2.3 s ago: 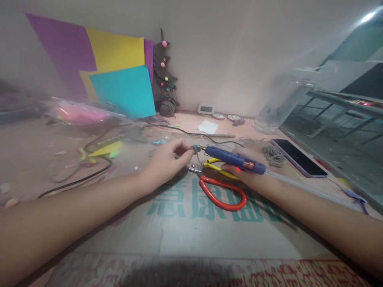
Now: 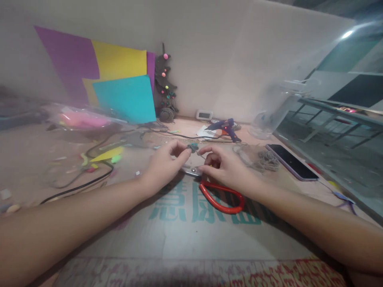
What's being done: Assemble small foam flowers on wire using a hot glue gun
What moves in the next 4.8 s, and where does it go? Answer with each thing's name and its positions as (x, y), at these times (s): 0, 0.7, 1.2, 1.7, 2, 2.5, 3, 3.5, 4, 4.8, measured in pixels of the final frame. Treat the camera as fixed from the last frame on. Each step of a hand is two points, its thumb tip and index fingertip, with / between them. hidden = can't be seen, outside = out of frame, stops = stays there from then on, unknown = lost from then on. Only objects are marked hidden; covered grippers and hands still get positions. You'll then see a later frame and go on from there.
small teal foam flower on wire: (194, 147) (196, 154) (197, 156) (196, 153) (195, 152) (196, 153) (197, 157) (200, 161) stops
left hand: (190, 150)/(187, 154) (194, 157)/(190, 162) (194, 159)/(190, 164) (192, 156)/(189, 161) (192, 154)/(188, 158) (193, 156)/(189, 161) (194, 159)/(190, 165) (196, 163)/(194, 168) (199, 162)/(199, 164) (199, 163)/(200, 166)
right hand: (198, 168)/(197, 156) (206, 168)/(199, 159) (204, 169)/(205, 167) (201, 168)/(206, 148) (200, 167)/(206, 158) (206, 164)/(204, 162) (206, 167)/(204, 165) (206, 158)/(205, 160) (202, 156)/(203, 160) (201, 154)/(204, 160)

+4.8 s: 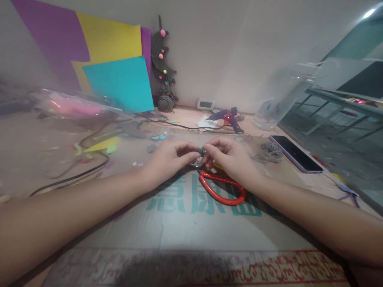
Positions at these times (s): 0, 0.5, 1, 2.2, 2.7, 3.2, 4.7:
right hand: (202, 145)/(205, 151) (201, 147)/(203, 153) (202, 147)/(203, 152) (200, 152)/(198, 148) (201, 151)/(199, 149) (200, 151)/(205, 153) (200, 153)/(204, 155)

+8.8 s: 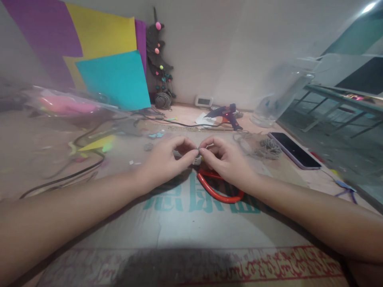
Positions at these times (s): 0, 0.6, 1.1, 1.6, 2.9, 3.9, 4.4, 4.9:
left hand: (197, 152)/(196, 155) (195, 153)/(194, 155) (196, 155)/(195, 154) (195, 152)/(194, 155) (194, 153)/(193, 156) (194, 147)/(191, 152) (195, 148)/(194, 146) (192, 147)/(191, 151)
right hand: (199, 150)/(200, 153) (199, 152)/(200, 153) (199, 150)/(201, 152) (201, 148)/(201, 153) (200, 151)/(200, 152) (203, 143)/(199, 144) (200, 150)/(201, 152) (200, 149)/(200, 152)

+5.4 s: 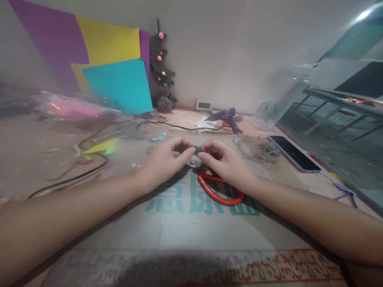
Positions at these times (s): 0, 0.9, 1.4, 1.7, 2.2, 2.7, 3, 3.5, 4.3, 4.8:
left hand: (195, 150)/(194, 153) (182, 133)/(181, 149) (186, 135)/(185, 150) (193, 145)/(186, 151) (190, 143)/(191, 149) (197, 150)/(195, 153) (194, 150)/(192, 154) (192, 146)/(190, 149) (194, 148)/(191, 151) (194, 148)/(191, 152)
right hand: (198, 154)/(201, 154) (203, 148)/(205, 152) (203, 148)/(205, 151) (202, 149)/(205, 152) (200, 151)/(202, 153) (198, 153)/(200, 155) (198, 154)/(199, 154) (200, 154)/(199, 156) (197, 158)/(196, 160) (197, 158)/(196, 161)

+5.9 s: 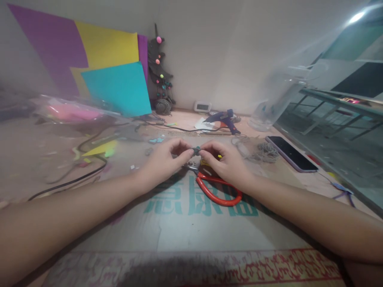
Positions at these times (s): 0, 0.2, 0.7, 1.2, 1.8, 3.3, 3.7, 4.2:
left hand: (194, 151)/(192, 154) (193, 151)/(191, 154) (189, 143)/(192, 142) (186, 144)/(187, 144) (187, 146)/(188, 142) (193, 152)/(190, 156) stops
right hand: (200, 152)/(199, 155) (201, 151)/(199, 155) (202, 149)/(201, 153) (202, 150)/(201, 154) (201, 151)/(200, 155) (200, 151)/(199, 150) (197, 156)/(198, 160) (195, 164)/(192, 167)

